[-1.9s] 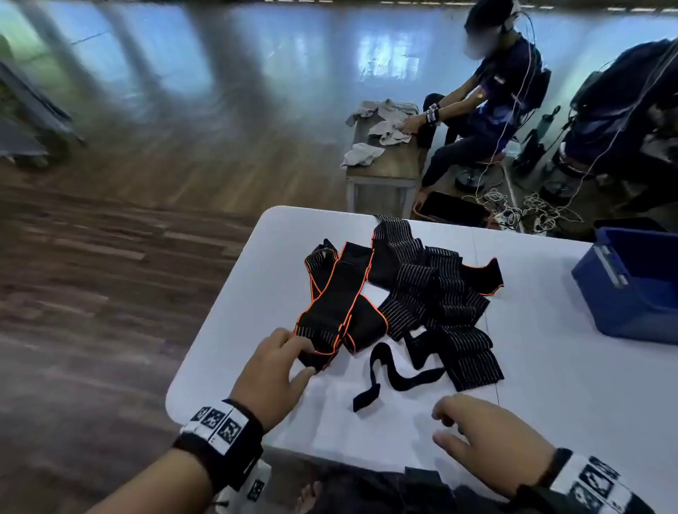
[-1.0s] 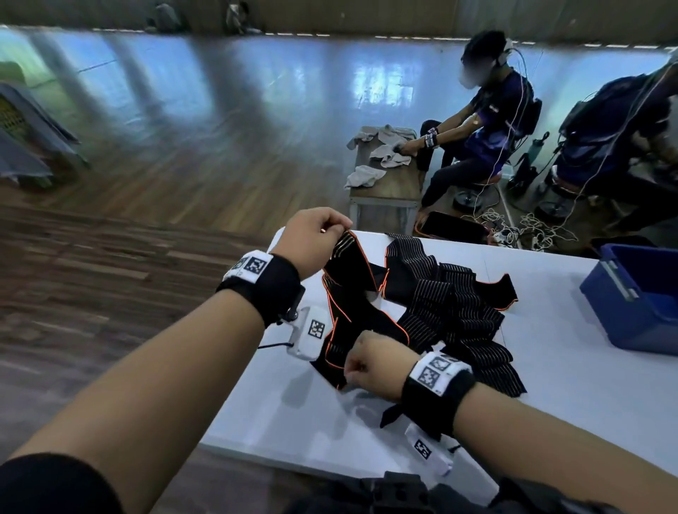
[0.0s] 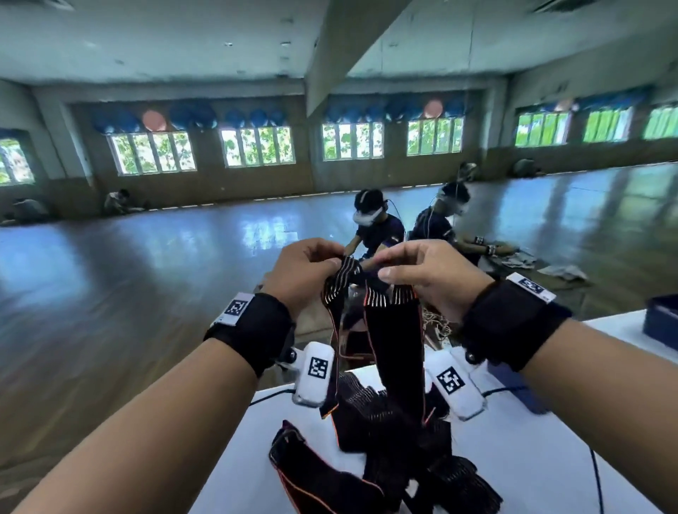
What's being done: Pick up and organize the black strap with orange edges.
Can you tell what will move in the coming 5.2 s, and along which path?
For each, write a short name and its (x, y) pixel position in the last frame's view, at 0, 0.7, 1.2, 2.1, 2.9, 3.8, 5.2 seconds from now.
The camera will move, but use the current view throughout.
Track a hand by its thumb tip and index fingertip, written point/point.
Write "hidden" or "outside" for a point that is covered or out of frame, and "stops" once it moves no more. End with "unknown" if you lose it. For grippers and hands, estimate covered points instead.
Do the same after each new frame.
black strap with orange edges: (395, 350) (471, 354) (546, 310) (553, 317) (563, 360) (515, 436) (492, 457)
left hand: (335, 265)/(343, 256) (452, 248)/(451, 243) (525, 251)/(529, 247) (545, 260)/(542, 251) (553, 311)/(563, 303) (474, 374)/(475, 355) (486, 473)/(482, 455)
right hand: (381, 283)/(376, 266) (494, 250)/(501, 244) (561, 241)/(568, 236) (583, 264)/(584, 255) (566, 294)/(583, 278) (573, 483)/(563, 465) (556, 492)/(554, 491)

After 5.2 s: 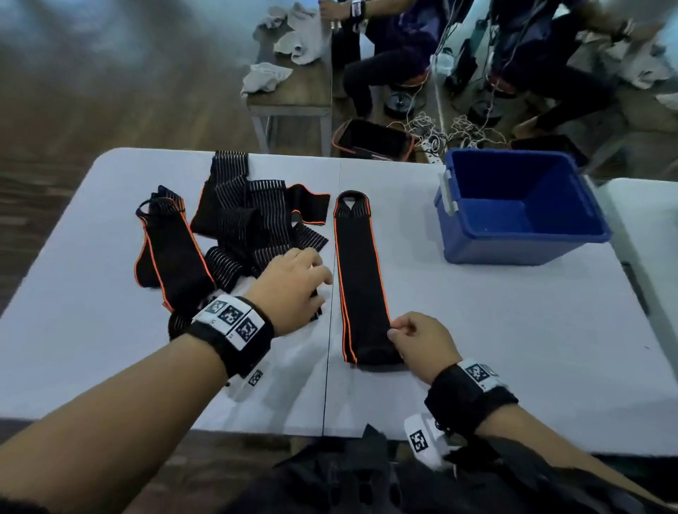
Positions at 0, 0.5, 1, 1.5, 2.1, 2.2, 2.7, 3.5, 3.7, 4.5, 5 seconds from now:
black strap with orange edges: (361, 284) (372, 289) (379, 294) (394, 300) (390, 298) (390, 298) (391, 293) (385, 299) stops
left hand: (320, 298)/(327, 282) (340, 333)/(348, 326) (361, 375)/(357, 348) (355, 347)/(343, 368) (360, 350)/(362, 341) (363, 351)/(362, 346) (361, 349)/(366, 338) (363, 332)/(363, 320) (373, 350)/(366, 316) (370, 323)/(354, 321) (357, 328)/(363, 302)
right hand: (390, 333)/(389, 332) (405, 343)/(395, 345) (400, 378)/(391, 350) (394, 355)/(420, 381) (393, 355)/(396, 345) (395, 353)/(394, 347) (397, 350)/(394, 349) (395, 341)/(396, 333) (384, 359)/(392, 322) (395, 317)/(410, 327) (385, 347)/(392, 315)

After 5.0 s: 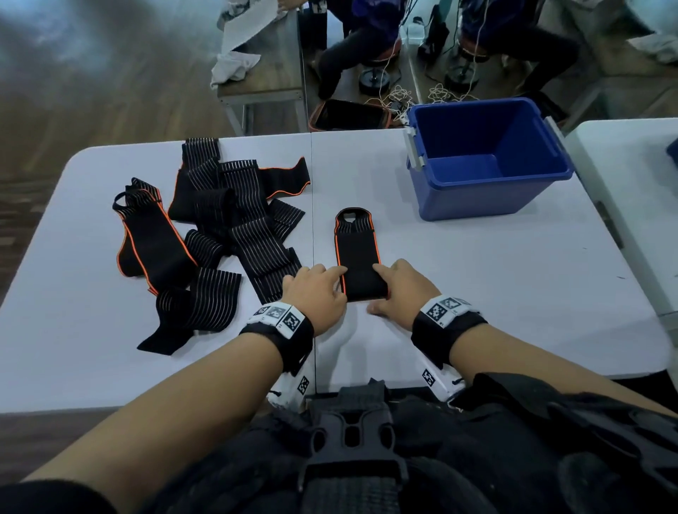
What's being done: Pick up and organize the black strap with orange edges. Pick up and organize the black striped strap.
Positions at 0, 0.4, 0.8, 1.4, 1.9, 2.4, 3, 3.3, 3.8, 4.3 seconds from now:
black strap with orange edges: (359, 258) (359, 246) (362, 258) (407, 256) (514, 245) (528, 224) (528, 237) stops
black striped strap: (226, 288) (226, 288) (226, 288) (226, 288) (226, 288) (226, 288) (226, 288) (214, 287) (273, 235) (264, 222)
left hand: (338, 289)/(343, 266) (342, 266)/(342, 267) (340, 254)/(334, 279) (397, 254)/(392, 249) (530, 258)/(518, 248) (468, 249)/(460, 243) (288, 289)/(276, 271) (280, 277)/(282, 280) (263, 216)/(272, 218) (230, 283)/(231, 268)
right hand: (368, 305)/(373, 275) (372, 270)/(375, 273) (374, 256)/(390, 279) (431, 259)/(439, 264) (553, 244)/(554, 254) (513, 240)/(518, 240) (356, 274)/(363, 273) (332, 282)/(335, 276) (303, 212)/(302, 217) (329, 168)/(334, 179)

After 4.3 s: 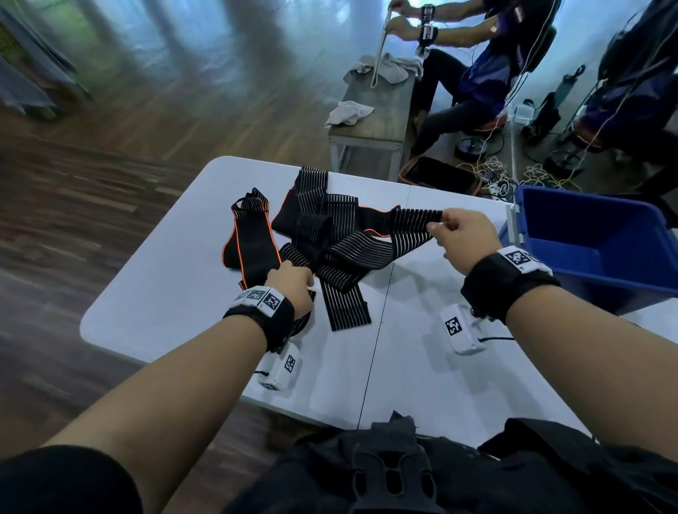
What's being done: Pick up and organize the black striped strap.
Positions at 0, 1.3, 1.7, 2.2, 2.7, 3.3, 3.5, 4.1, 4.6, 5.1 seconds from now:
black striped strap: (355, 254) (327, 280) (330, 277) (361, 205) (440, 156) (484, 206) (487, 194) (436, 174) (448, 181) (425, 232)
left hand: (307, 298)/(311, 285) (312, 354)/(309, 333) (302, 325)/(306, 317) (300, 156)/(314, 133) (378, 51)/outside (555, 83)/(493, 22) (549, 74)/(501, 28) (452, 8)/outside (441, 82)/outside (440, 127)/(442, 120)
right hand: (430, 223)/(433, 234) (396, 256)/(392, 256) (399, 255)/(395, 256) (424, 132)/(427, 136) outside/(510, 23) (525, 97)/(529, 75) (535, 79)/(539, 44) (503, 74)/(521, 11) (510, 79)/(534, 38) (481, 149)/(488, 122)

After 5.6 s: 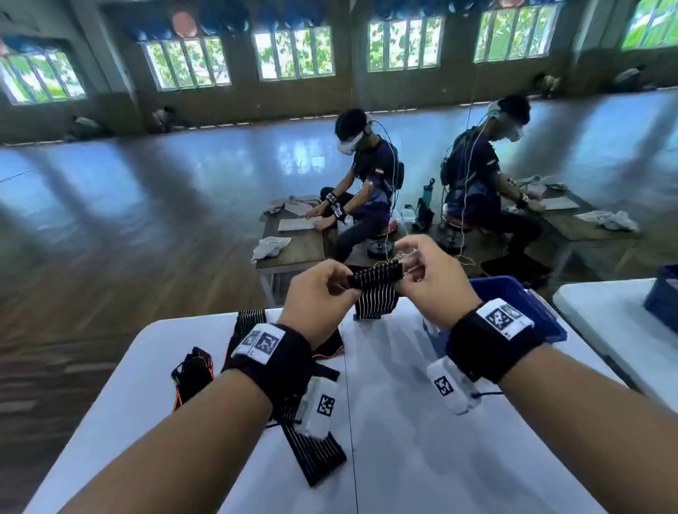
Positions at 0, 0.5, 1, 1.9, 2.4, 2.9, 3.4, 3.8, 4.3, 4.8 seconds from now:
black striped strap: (376, 291) (377, 409) (379, 422) (377, 414) (378, 417) (379, 417) (379, 421) (376, 425) (376, 418) (377, 424)
left hand: (357, 292)/(354, 284) (368, 513)/(371, 503) (359, 373)/(351, 368) (384, 491)/(377, 474) outside outside/(381, 496) (375, 503)/(372, 494) (380, 508)/(372, 505) (375, 508)/(369, 475) (373, 480)/(370, 477)
right hand: (398, 281)/(394, 255) (419, 505)/(405, 496) (405, 376)/(393, 364) (410, 470)/(406, 459) outside/(403, 501) outside (413, 502)/(413, 485) (410, 509)/(407, 488) (412, 507)/(407, 498) (406, 483)/(434, 513)

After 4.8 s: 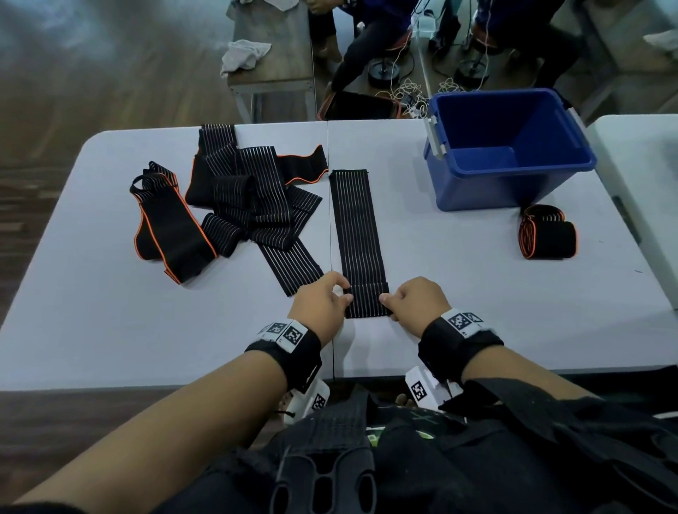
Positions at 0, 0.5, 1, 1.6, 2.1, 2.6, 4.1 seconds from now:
black striped strap: (358, 246) (367, 247) (354, 254) (358, 253) (355, 257) (357, 256) (348, 264)
left hand: (349, 291)/(347, 289) (350, 313)/(352, 280) (349, 287)/(335, 313) (360, 311)/(346, 278) (346, 280)/(336, 301) (351, 285)/(340, 265) (339, 285)/(329, 255)
right hand: (381, 294)/(403, 317) (379, 322)/(386, 297) (382, 285)/(398, 309) (372, 310)/(380, 292) (378, 279)/(396, 299) (366, 288)/(375, 266) (354, 278)/(353, 249)

